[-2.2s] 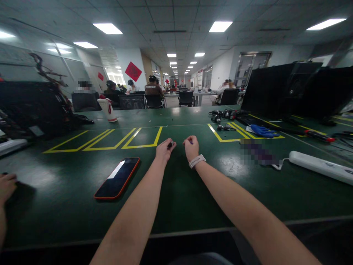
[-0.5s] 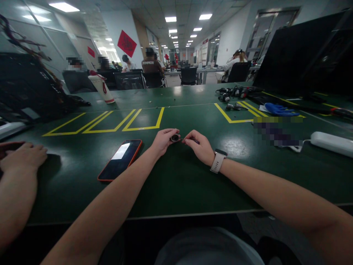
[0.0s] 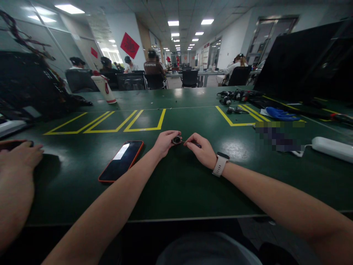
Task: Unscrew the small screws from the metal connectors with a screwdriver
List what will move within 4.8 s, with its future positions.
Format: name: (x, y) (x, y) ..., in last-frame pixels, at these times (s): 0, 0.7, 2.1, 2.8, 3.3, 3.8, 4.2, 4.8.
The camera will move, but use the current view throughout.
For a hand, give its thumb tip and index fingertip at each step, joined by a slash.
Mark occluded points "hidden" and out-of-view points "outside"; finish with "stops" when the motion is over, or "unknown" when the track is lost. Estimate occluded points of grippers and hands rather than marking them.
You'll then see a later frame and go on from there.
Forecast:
left hand: (179, 132)/(181, 133) (184, 134)/(183, 135) (183, 133)/(182, 133) (180, 133)/(181, 132) (178, 132)/(180, 129) (177, 132)/(178, 129) (177, 138)/(180, 129) (179, 140)/(183, 133)
right hand: (187, 143)/(187, 145) (190, 141)/(190, 145) (189, 144)/(189, 144) (192, 137)/(193, 138) (191, 138)/(191, 139) (189, 139)/(190, 140) stops

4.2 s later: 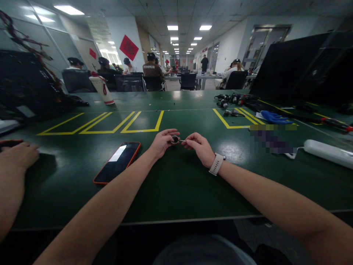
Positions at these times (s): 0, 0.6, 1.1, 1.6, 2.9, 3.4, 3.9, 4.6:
left hand: (174, 140)/(177, 131) (176, 142)/(180, 135) (176, 142)/(180, 136) (181, 139)/(183, 136) (179, 137)/(182, 134) (176, 135)/(179, 131) (173, 131)/(177, 129) (175, 132)/(179, 131)

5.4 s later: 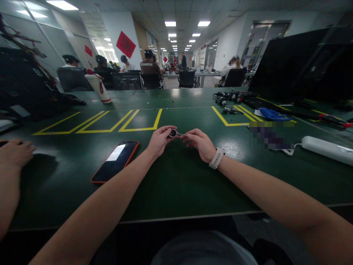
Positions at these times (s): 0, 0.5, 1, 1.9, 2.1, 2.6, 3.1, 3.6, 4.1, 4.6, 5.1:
round metal connector: (173, 133) (173, 133) (173, 132) (173, 133) (173, 132) (177, 131) (181, 133) (182, 136) (177, 133) (174, 127) (178, 136)
purple-handled screwdriver: (190, 137) (189, 138) (189, 137) (190, 135) (190, 133) (195, 127) (198, 124) (200, 122) (196, 122) (201, 121) (199, 126)
left hand: (171, 129)/(175, 128) (172, 130)/(176, 128) (172, 128)/(175, 127) (179, 139)/(178, 131) (180, 138)/(178, 130) (183, 135)/(182, 128) (180, 136)/(185, 126) (180, 141)/(189, 134) (175, 141)/(186, 133) (176, 127)/(177, 121) (180, 137)/(179, 132)
right hand: (187, 135)/(187, 136) (185, 138)/(185, 139) (184, 138)/(183, 138) (190, 133)/(189, 134) (188, 131)/(188, 133) (196, 120)/(196, 125) (199, 119)/(201, 123) (201, 118)/(202, 121) (191, 121)/(192, 122) (196, 118)/(197, 126) (194, 124)/(196, 132)

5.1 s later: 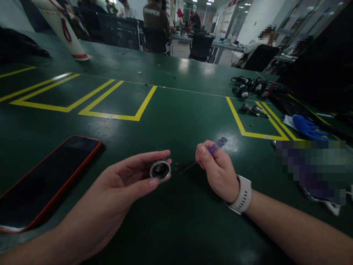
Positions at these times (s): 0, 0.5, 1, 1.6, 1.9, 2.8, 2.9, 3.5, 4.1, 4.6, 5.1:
round metal connector: (160, 171) (160, 173) (160, 172) (159, 183) (159, 189) (159, 188) stops
purple-handled screwdriver: (207, 153) (207, 153) (212, 161) (198, 223) (193, 228) (200, 224) (200, 218) (195, 231) (195, 231) (198, 227) (197, 228)
left hand: (163, 178)/(165, 156) (164, 179)/(166, 159) (166, 178)/(168, 158) (167, 188)/(171, 170) (164, 191)/(171, 180) (162, 190)/(170, 180) (162, 191)/(170, 180) (161, 189)/(170, 179) (161, 187)/(170, 179) (161, 187)/(169, 178) (161, 186)/(169, 175)
right hand: (198, 147)/(198, 162) (198, 144)/(200, 159) (210, 154)/(205, 170) (183, 232)/(177, 228) (175, 237)/(177, 234) (183, 231)/(178, 229) (185, 222)/(180, 224) (176, 241)/(176, 234) (176, 242)/(177, 233) (180, 239)/(177, 231) (178, 239)/(178, 231)

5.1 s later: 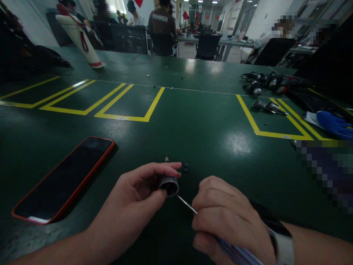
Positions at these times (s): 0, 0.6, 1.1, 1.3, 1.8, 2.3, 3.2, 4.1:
round metal connector: (169, 186) (168, 186) (168, 187) (167, 187) (168, 182) (168, 177) (164, 178) (164, 178)
purple-handled screwdriver: (214, 234) (213, 235) (212, 236) (224, 235) (218, 166) stops
small black screw: (186, 170) (186, 170) (186, 170) (186, 170) (186, 170) (185, 173) (182, 179) (186, 178)
left hand: (173, 186)/(181, 176) (171, 185)/(179, 178) (173, 184)/(179, 178) (172, 184)/(178, 180) (172, 184)/(178, 172) (173, 179)/(178, 164) (169, 176)/(173, 170) (171, 175)/(173, 171)
right hand: (195, 245)/(193, 236) (193, 245)/(191, 238) (189, 239)/(188, 233) (202, 237)/(198, 235) (204, 164)/(204, 176) (204, 161)/(210, 180) (207, 159)/(204, 173) (206, 158)/(207, 175)

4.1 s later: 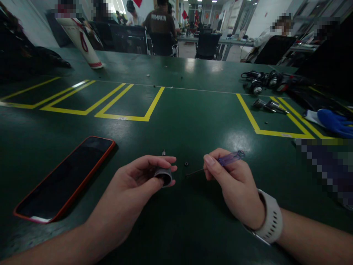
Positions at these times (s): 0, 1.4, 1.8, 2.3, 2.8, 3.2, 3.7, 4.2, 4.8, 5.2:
purple-handled screwdriver: (217, 163) (207, 174) (215, 179) (224, 191) (208, 187) (204, 192) (210, 191) (211, 206) (205, 225) (201, 218)
small black screw: (185, 177) (177, 181) hidden hidden hidden hidden hidden hidden hidden hidden
left hand: (170, 174)/(172, 170) (170, 173)/(173, 166) (170, 173)/(172, 164) (168, 169)/(170, 154) (171, 174)/(172, 159) (172, 178)/(175, 166) (171, 174)/(173, 162) (174, 176)/(174, 158) (172, 174)/(176, 165) (171, 174)/(176, 163)
right hand: (205, 156)/(206, 173) (194, 170)/(197, 186) (196, 173)/(203, 191) (208, 184)/(208, 200) (193, 188)/(197, 200) (188, 193)/(191, 202) (195, 192)/(193, 201) (192, 205)/(187, 207) (185, 218)/(185, 220) (185, 221)/(186, 223)

